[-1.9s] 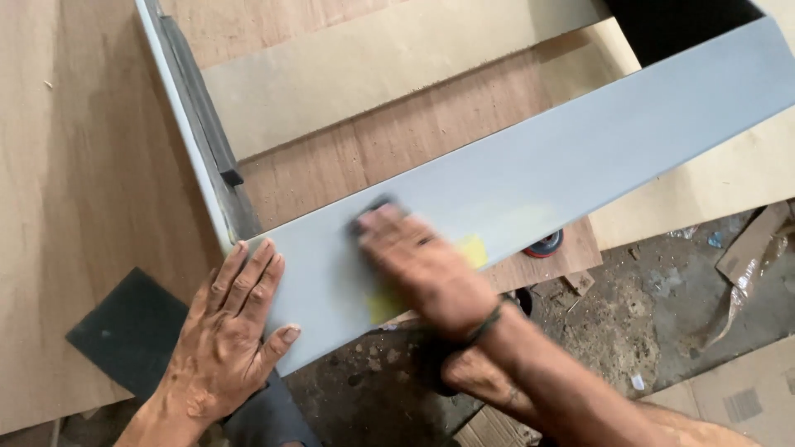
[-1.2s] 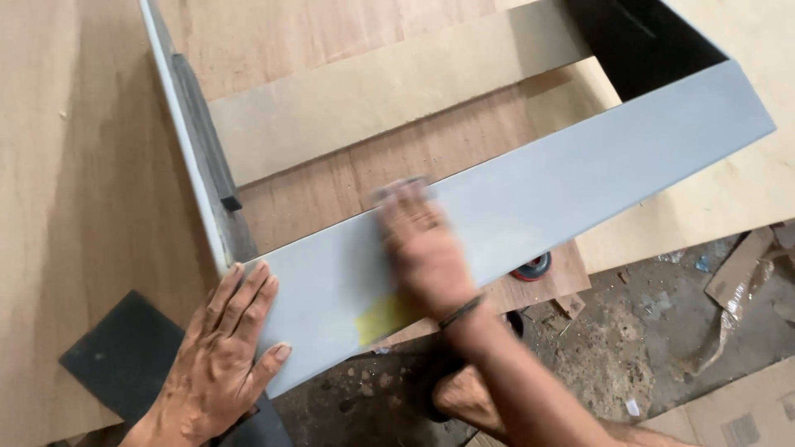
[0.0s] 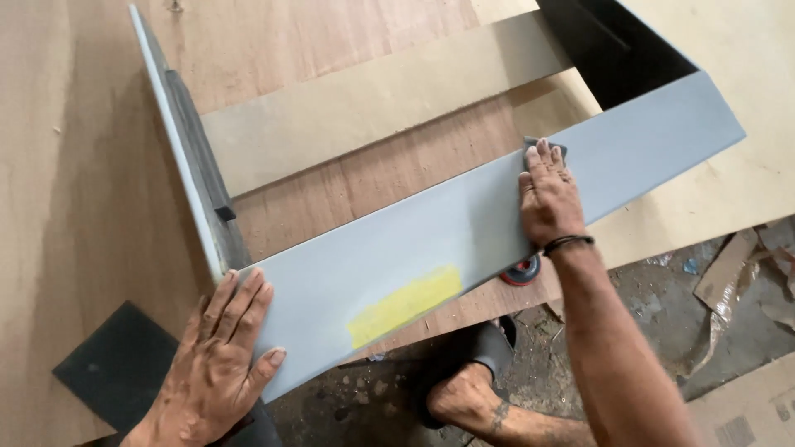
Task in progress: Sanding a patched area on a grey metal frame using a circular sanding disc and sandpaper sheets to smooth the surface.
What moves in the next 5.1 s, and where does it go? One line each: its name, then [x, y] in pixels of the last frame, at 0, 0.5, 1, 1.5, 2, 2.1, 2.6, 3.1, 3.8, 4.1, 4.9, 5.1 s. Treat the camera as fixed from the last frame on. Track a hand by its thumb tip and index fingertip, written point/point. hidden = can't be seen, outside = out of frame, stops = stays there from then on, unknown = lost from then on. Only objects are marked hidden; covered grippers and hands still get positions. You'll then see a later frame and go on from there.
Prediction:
small folded dark sandpaper piece: [544, 151] [417, 203] [244, 297] [321, 234] [262, 292] [255, 270] [225, 331] [196, 325] [369, 228] [475, 197] [397, 263] [319, 298]
left hand: [276, 354]/[265, 289] [243, 337]/[231, 266] [101, 326]/[98, 285] [57, 351]/[54, 330] [46, 363]/[47, 338] [63, 360]/[58, 339] [51, 372]/[39, 354] [68, 362]/[65, 343] [304, 358]/[289, 275] [289, 295]/[260, 238] outside/[203, 409] [189, 412]/[178, 355]
right hand: [504, 183]/[507, 151] [392, 259]/[392, 215] [265, 350]/[248, 300] [297, 299]/[288, 252] [272, 354]/[247, 308] [266, 339]/[229, 299] [239, 382]/[205, 341] [231, 384]/[189, 349] [358, 288]/[356, 243] [450, 234]/[451, 199] [412, 313]/[382, 272] [320, 370]/[303, 321]

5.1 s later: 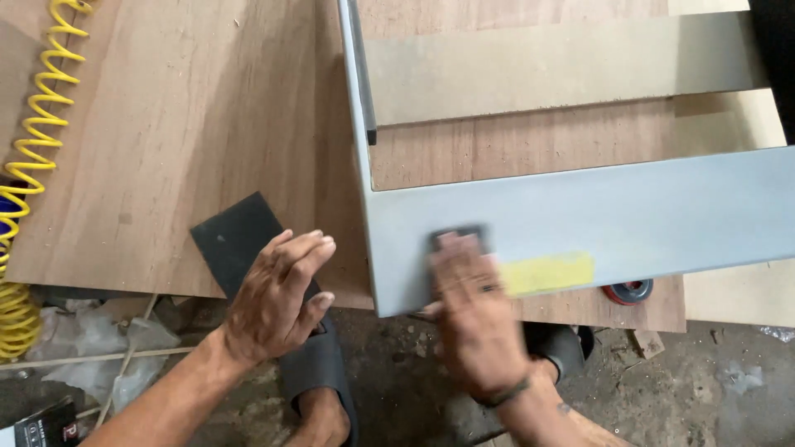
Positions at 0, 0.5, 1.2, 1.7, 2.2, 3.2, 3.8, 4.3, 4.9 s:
small folded dark sandpaper piece: [457, 242] [439, 248] [446, 214] [403, 265] [436, 191] [567, 248] [785, 216] [629, 194] [670, 192]
left hand: [330, 299]/[332, 247] [327, 259]/[331, 199] [360, 225]/[370, 176] [359, 225]/[368, 176] [360, 222]/[371, 176] [468, 248]/[472, 183] [494, 275]/[508, 208] [491, 257]/[488, 187] [491, 255]/[492, 188]
right hand: [436, 308]/[438, 257] [427, 311]/[415, 262] [425, 283]/[410, 237] [418, 332]/[393, 279] [410, 266]/[405, 219] [575, 302]/[568, 255] [709, 246]/[726, 207] [605, 244]/[608, 204] [650, 229]/[651, 188]

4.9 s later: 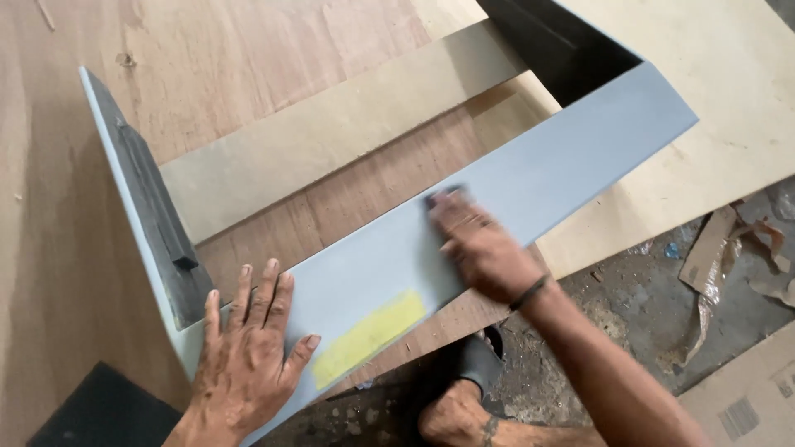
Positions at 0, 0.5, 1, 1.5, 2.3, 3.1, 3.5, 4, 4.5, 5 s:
small folded dark sandpaper piece: [447, 202] [492, 178] [377, 291] [413, 292] [539, 262] [451, 281] [401, 298] [388, 306] [390, 300] [296, 357]
left hand: [316, 331]/[287, 270] [313, 330]/[285, 269] [295, 361]/[265, 298] [285, 377]/[259, 310] [344, 408]/[310, 335] [303, 424]/[293, 370] [274, 416]/[259, 358] [262, 419]/[252, 361] [238, 402]/[249, 360] [238, 416]/[246, 359]
right hand: [449, 239]/[432, 206] [458, 219]/[457, 182] [387, 355]/[371, 311] [407, 352]/[401, 313] [541, 297]/[532, 268] [467, 313]/[445, 289] [423, 340]/[393, 310] [402, 350]/[377, 324] [404, 342]/[372, 315] [343, 386]/[305, 364]

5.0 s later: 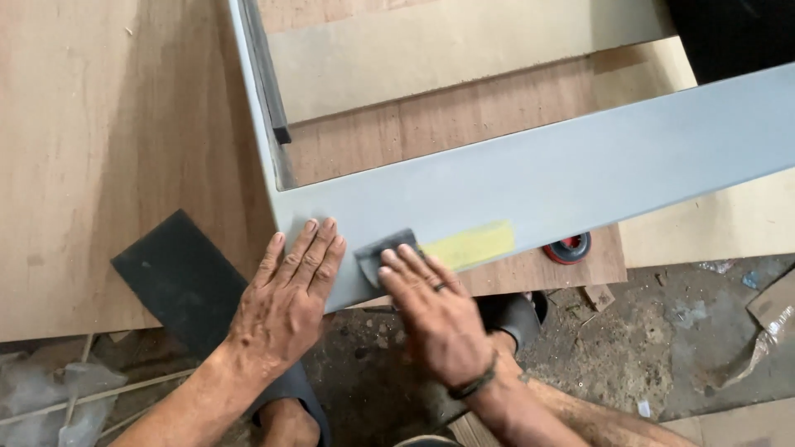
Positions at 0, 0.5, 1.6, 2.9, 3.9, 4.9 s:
small folded dark sandpaper piece: [388, 256] [530, 215] [528, 233] [383, 261] [674, 228] [582, 221]
left hand: [315, 294]/[342, 242] [331, 302]/[341, 244] [341, 307]/[340, 243] [354, 316]/[337, 241] [423, 328]/[408, 255] [472, 312]/[485, 251]
right hand: [424, 296]/[396, 264] [519, 255]/[498, 224] [507, 282]/[500, 250] [408, 313]/[386, 269] [670, 260]/[690, 225] [566, 256]/[563, 216]

